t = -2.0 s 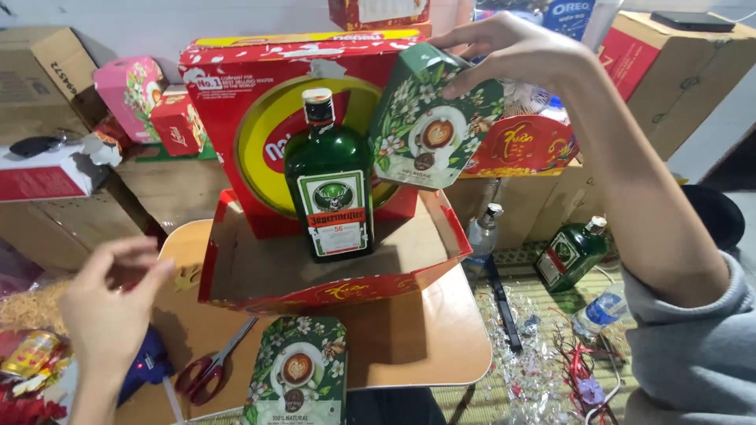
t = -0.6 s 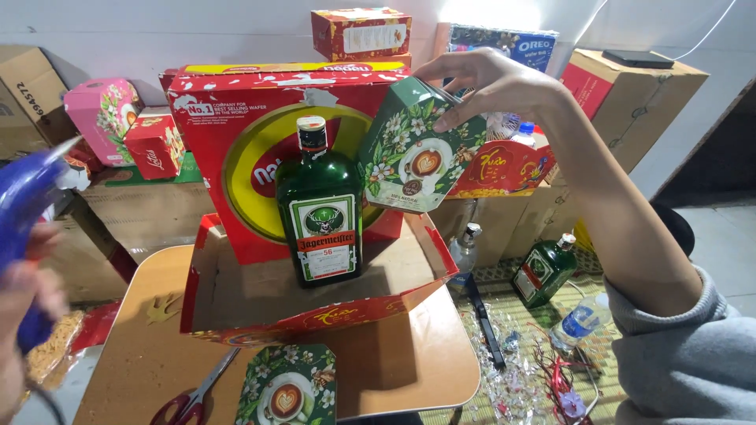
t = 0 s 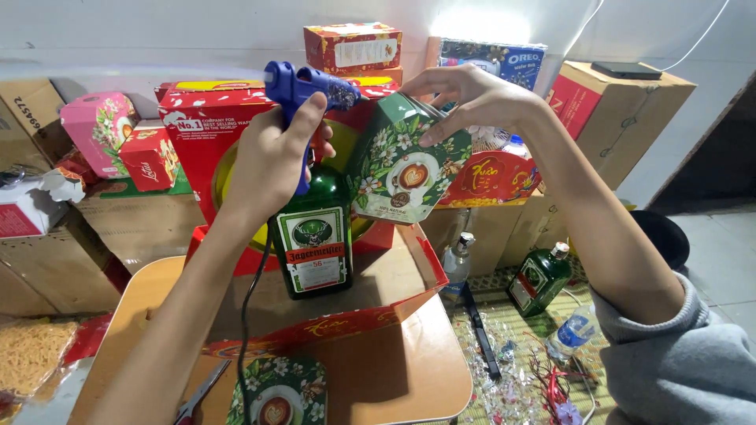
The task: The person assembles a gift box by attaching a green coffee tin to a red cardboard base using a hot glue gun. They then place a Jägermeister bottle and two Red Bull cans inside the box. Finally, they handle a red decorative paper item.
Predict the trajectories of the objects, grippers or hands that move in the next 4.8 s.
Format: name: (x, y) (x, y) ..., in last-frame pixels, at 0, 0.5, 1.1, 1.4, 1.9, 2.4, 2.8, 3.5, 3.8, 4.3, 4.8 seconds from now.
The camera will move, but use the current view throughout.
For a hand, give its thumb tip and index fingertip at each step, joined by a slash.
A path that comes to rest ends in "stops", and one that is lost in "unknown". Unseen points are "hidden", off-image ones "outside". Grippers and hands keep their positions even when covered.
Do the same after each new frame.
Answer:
blue hot glue gun: (302, 97) (322, 81) (334, 75) (336, 74) (288, 99) (159, 220) (69, 310) (95, 324) (81, 330) (87, 317) (83, 328)
left hand: (317, 99)/(326, 143) (335, 80)/(336, 126) (348, 79)/(342, 129) (350, 85)/(341, 133) (302, 103)/(312, 136) (158, 238)/(161, 252) (59, 311)/(19, 301) (81, 337)/(75, 325) (56, 275)/(86, 327) (53, 277)/(89, 264) (61, 290)/(80, 288)
right hand: (431, 145)/(404, 97) (431, 145)/(405, 94) (429, 146)/(406, 97) (427, 142)/(403, 95) (423, 133)/(408, 91) (421, 133)/(407, 92) (421, 134)/(406, 93) (418, 130)/(405, 91) stops

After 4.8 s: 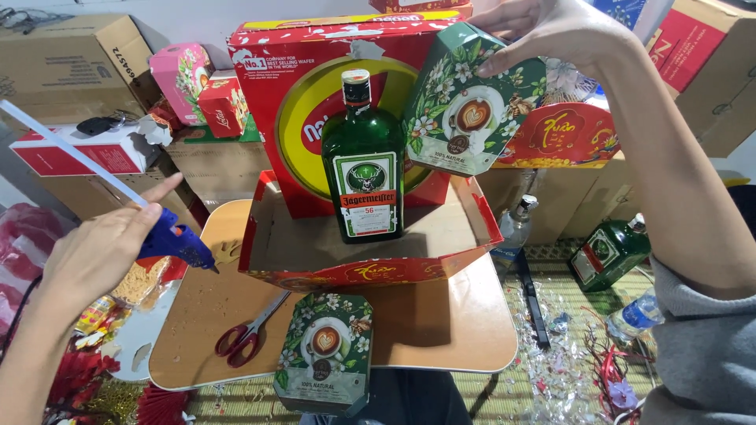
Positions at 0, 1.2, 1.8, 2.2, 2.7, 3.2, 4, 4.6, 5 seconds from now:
blue hot glue gun: (172, 240) (179, 267) (191, 293) (210, 307) stops
left hand: (155, 206)/(169, 209) (161, 283)/(175, 271) (183, 329)/(176, 283) (212, 209)/(207, 167) (456, 84)/(453, 9) (451, 86)/(458, 19) (441, 74)/(452, 10) (462, 78)/(450, 18) (460, 78)/(448, 15)
right hand: (485, 66)/(477, 28) (490, 68)/(476, 23) (493, 68)/(482, 21) (496, 65)/(483, 21) (493, 69)/(479, 16) (486, 63)/(476, 15) (472, 64)/outside (516, 103)/(539, 34) (526, 91)/(534, 37)

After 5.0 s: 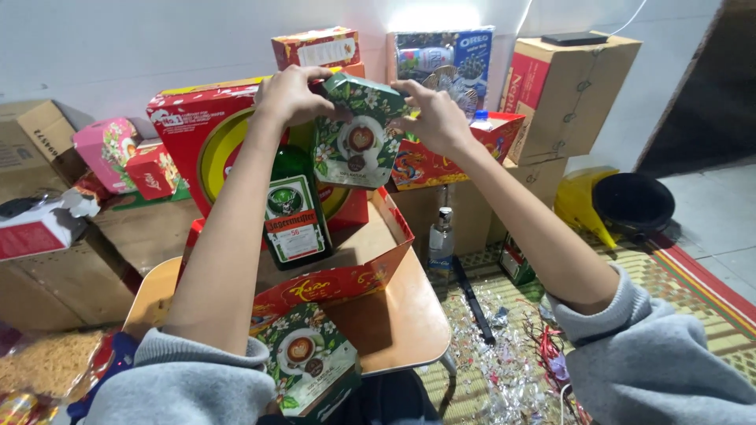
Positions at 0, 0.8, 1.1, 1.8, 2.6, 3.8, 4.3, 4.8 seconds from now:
left hand: (346, 118)/(328, 73) (350, 117)/(336, 77) (349, 118)/(333, 77) (347, 120)/(331, 78) (348, 112)/(330, 73) (188, 279)/(200, 294) unknown
right hand: (397, 121)/(391, 81) (426, 113)/(426, 126) (420, 84)/(420, 83) (396, 176)/(410, 155) (380, 171)/(387, 169) (443, 223)/(433, 217) (409, 216)/(414, 208) (408, 221)/(407, 212)

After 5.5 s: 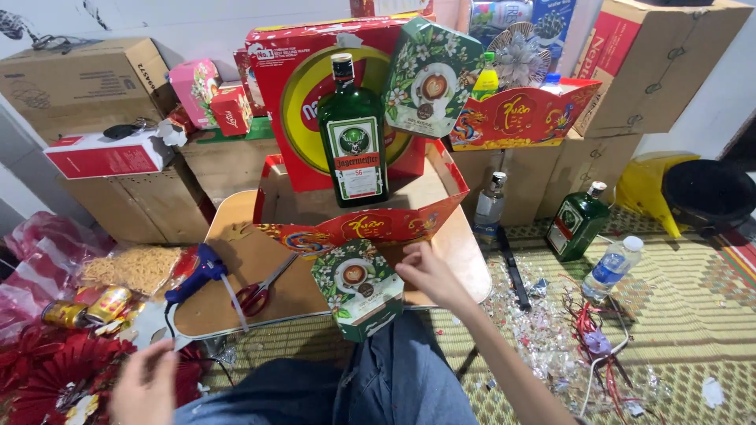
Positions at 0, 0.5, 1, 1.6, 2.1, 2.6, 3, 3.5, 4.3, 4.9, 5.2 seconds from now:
green octagonal coffee tin: (358, 287) (357, 282) (336, 281) (245, 104) (248, 94) (255, 99) (257, 101) (255, 98) (253, 100) (245, 112) (234, 147)
left hand: (176, 360)/(176, 350) (342, 321)/(340, 329) (324, 323)/(308, 293) (242, 133)/(215, 123) (249, 117)/(224, 113) (250, 128)/(233, 108) (247, 137)/(244, 119) (246, 133)/(242, 114) (246, 136)/(245, 122) (234, 150)/(234, 135) (212, 196)/(226, 189)
right hand: (401, 268)/(406, 254) (381, 292)/(391, 270) (382, 288)/(377, 257) (370, 181)/(358, 181) (271, 95)/(265, 5) (281, 103)/(274, 28) (292, 109)/(278, 26) (288, 106)/(280, 31) (287, 108)/(278, 35) (285, 127)/(269, 11) (275, 191)/(295, 99)

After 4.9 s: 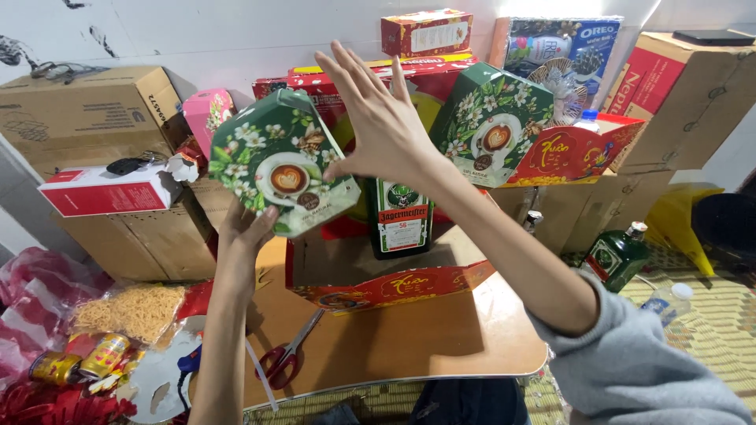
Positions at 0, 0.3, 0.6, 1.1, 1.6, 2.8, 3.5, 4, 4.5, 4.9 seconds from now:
green octagonal coffee tin: (283, 165) (281, 218) (332, 306) (378, 360) (425, 342) (469, 335) (449, 346) (427, 346) (410, 338) (426, 328)
left hand: (272, 212)/(268, 190) (251, 276)/(258, 256) (293, 351)/(297, 314) (323, 378)/(331, 370) (366, 380)/(348, 327) (389, 370)/(358, 315) (371, 376)/(374, 330) (402, 376)/(365, 310) (361, 342)/(366, 317) (393, 368)/(366, 319)
right hand: (329, 182)/(324, 55) (347, 289)/(373, 172) (408, 374)/(409, 283) (430, 359)/(425, 317) (446, 361)/(383, 369) (475, 326)/(445, 323) (482, 320)/(450, 321) (470, 340)/(457, 304) (444, 372)/(451, 302) (444, 364)/(461, 315)

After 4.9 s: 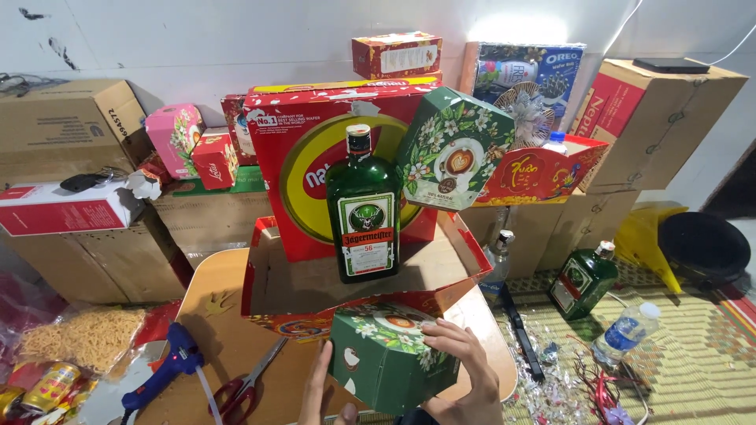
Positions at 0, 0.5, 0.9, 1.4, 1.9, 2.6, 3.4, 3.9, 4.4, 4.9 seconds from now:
green octagonal coffee tin: (392, 357) (395, 357) (396, 367) (381, 378) stops
left hand: (357, 400)/(332, 347) (374, 406)/(348, 349) (348, 385)/(342, 376) (316, 391)/(324, 393) (366, 403)/(350, 378) (355, 403)/(344, 402) (351, 403)/(349, 393) (359, 400)/(354, 387) (343, 395)/(346, 388) (350, 394)/(342, 396)
right hand: (410, 396)/(426, 344) (411, 399)/(417, 344) (404, 416)/(398, 361) (402, 419)/(397, 358) (387, 420)/(405, 343) (387, 420)/(393, 347) (389, 414)/(396, 341) (392, 414)/(399, 340) (391, 413)/(401, 339) (385, 416)/(396, 345)

